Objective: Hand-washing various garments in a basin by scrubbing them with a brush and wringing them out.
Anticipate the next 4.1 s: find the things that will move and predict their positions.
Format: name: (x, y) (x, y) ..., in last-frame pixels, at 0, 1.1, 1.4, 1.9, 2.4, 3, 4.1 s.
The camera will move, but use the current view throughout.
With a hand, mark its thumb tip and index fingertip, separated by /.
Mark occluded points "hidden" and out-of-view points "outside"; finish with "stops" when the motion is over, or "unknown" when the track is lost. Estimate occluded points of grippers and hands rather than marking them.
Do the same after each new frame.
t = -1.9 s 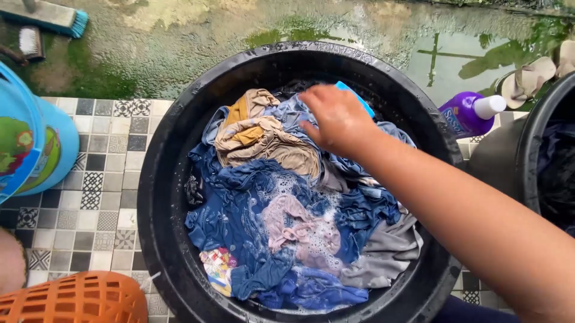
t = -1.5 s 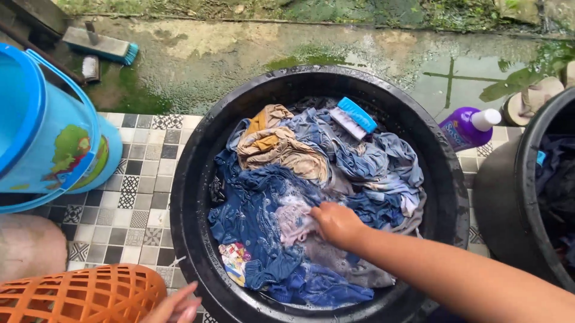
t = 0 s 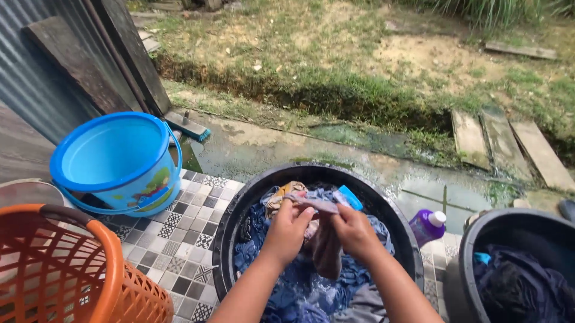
mauve strappy garment: (323, 235) (334, 240) (321, 226) (313, 207) (304, 207) (297, 203) (299, 240)
left hand: (315, 206)/(310, 203) (320, 241)/(320, 248) (286, 210)/(291, 210) (289, 196)/(287, 179) (283, 215)/(264, 192) (287, 196)/(282, 194) (292, 207)/(290, 226)
right hand: (331, 216)/(327, 219) (355, 191)/(353, 199) (362, 193)/(335, 202) (347, 191)/(338, 198) (318, 218)/(322, 201) (337, 216)/(333, 207) (302, 235)/(302, 222)

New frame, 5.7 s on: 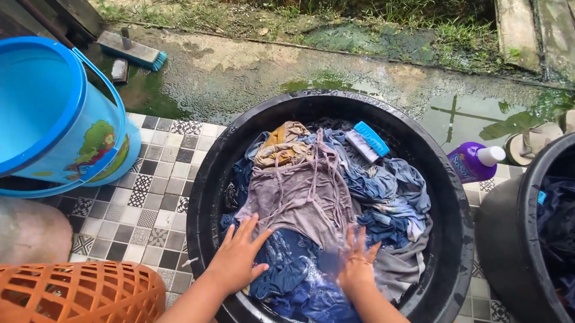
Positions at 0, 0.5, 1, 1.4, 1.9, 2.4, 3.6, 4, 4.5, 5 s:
mauve strappy garment: (298, 197) (298, 202) (301, 205) (298, 205) (294, 207) (301, 207) (305, 212) (301, 208) (286, 228) (308, 228)
blue and white scrub brush: (367, 142) (367, 142) (367, 142) (367, 142) (367, 142) (369, 138) (303, 277) (305, 263) (298, 193) (338, 177)
left hand: (267, 266)/(272, 230) (267, 259)/(271, 235) (254, 265)/(255, 247) (254, 267)/(254, 251) (253, 275)/(253, 251) (256, 274)/(256, 255) (260, 278)/(271, 274) (270, 273)/(267, 257) (252, 277)/(249, 274) (267, 281)/(253, 274)
right hand: (340, 267)/(334, 242) (394, 264)/(357, 236) (325, 263)/(345, 245) (314, 236)/(325, 206) (328, 186)/(341, 160) (363, 152)/(386, 128) (311, 299)/(303, 258) (305, 267)/(307, 242) (293, 215)/(284, 188) (325, 200)/(321, 173)

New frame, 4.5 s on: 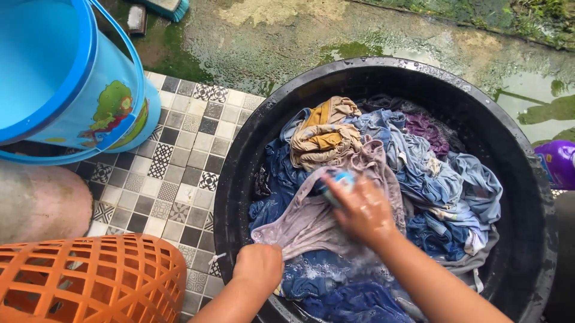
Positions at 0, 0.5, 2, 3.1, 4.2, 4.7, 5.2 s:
mauve strappy garment: (314, 214) (338, 216) (358, 203) (330, 212) (323, 212) (329, 208) (336, 203)
blue and white scrub brush: (340, 184) (393, 171) (292, 238) (384, 184) (375, 185) (389, 184) (396, 184)
left hand: (275, 262)/(271, 258) (291, 268)/(275, 259) (272, 251)/(269, 251) (268, 242)/(264, 247) (273, 236)/(263, 237) (271, 232)/(261, 232) (281, 230)/(266, 228)
right hand: (328, 205)/(320, 174) (369, 195)/(369, 162) (301, 243)/(301, 206) (366, 208)/(366, 171) (354, 204)/(362, 166) (367, 198)/(383, 163) (375, 199)/(387, 164)

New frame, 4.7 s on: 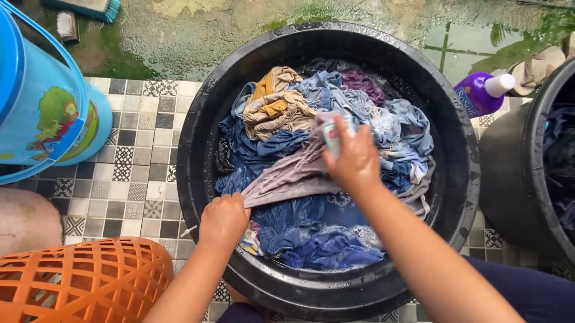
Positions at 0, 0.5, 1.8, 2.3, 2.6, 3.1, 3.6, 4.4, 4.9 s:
mauve strappy garment: (295, 175) (299, 169) (310, 155) (391, 121) (307, 195) (334, 208) (322, 206) (319, 177) (332, 152)
blue and white scrub brush: (336, 136) (344, 136) (410, 155) stops
left hand: (245, 208)/(236, 210) (254, 204)/(240, 206) (267, 191)/(260, 180) (362, 202)/(341, 162) (307, 184)/(324, 167) (312, 222)/(344, 179) (378, 257)/(353, 210) (341, 161)/(332, 192) (353, 135)/(351, 169)
right hand: (322, 155)/(329, 121) (330, 156)/(333, 121) (340, 184)/(354, 109) (493, 126)/(424, 96) (368, 205)/(355, 210) (355, 270)/(309, 246) (319, 296)/(307, 267) (290, 237)/(291, 230) (325, 202)/(326, 194)

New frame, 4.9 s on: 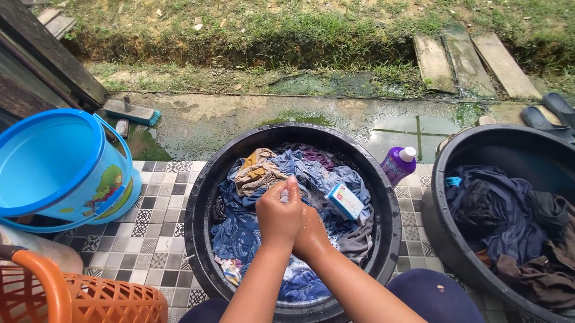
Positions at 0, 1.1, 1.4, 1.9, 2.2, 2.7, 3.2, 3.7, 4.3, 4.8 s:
mauve strappy garment: (287, 196) (293, 209) (420, 168) (526, 182) (526, 182) hidden hidden hidden hidden hidden
dark blue shorts: (241, 229) (241, 229) (241, 229) (241, 229) (241, 229) (273, 219) (261, 222) (242, 204) (214, 206) (97, 202)
left hand: (291, 180)/(294, 202) (278, 174)/(285, 187) (235, 172)/(247, 175) (233, 174)/(245, 179) (251, 163)/(254, 172) (267, 221)/(263, 226) (266, 215)/(276, 213) (230, 174)/(236, 163) (204, 164)/(201, 149) (126, 170)/(100, 127)
right hand: (281, 225)/(283, 221) (268, 227)/(285, 204) (425, 165)/(407, 162) (390, 156)/(378, 153) (300, 208)/(308, 198) (290, 263)/(285, 262) (291, 210)/(287, 213) (305, 226)/(307, 209) (296, 216)/(298, 208) (350, 112)/(355, 93)

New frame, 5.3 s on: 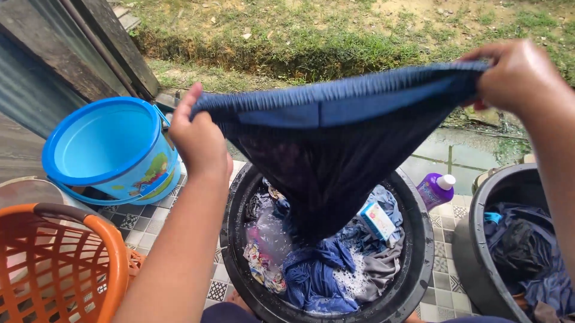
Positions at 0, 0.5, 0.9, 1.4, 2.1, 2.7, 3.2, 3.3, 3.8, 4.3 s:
blue and white scrub brush: (377, 221) (372, 219) (368, 217) (308, 209) (325, 206) (312, 188) (322, 169) (311, 175) (281, 206) (269, 246)
dark blue shorts: (328, 144) (309, 176) (306, 213) (296, 220) (305, 229) (298, 238) (301, 228) (299, 226) (313, 205) (306, 219)
left hand: (207, 117)/(198, 84) (240, 190)/(251, 166) (261, 285)/(278, 258) (280, 289)/(266, 281) (292, 245)/(297, 217) (275, 302)/(275, 276) (274, 285)/(262, 288) (279, 286)/(261, 289) (278, 283)/(260, 285) (269, 283)/(256, 284)
right hand: (475, 87)/(458, 67) (382, 225)/(363, 206) (364, 231)/(381, 215) (307, 221)/(315, 207) (322, 210)/(320, 199) (307, 197)/(321, 185) (321, 191)/(310, 168) (308, 198)/(303, 172) (285, 227)/(279, 202) (281, 263)/(271, 235)

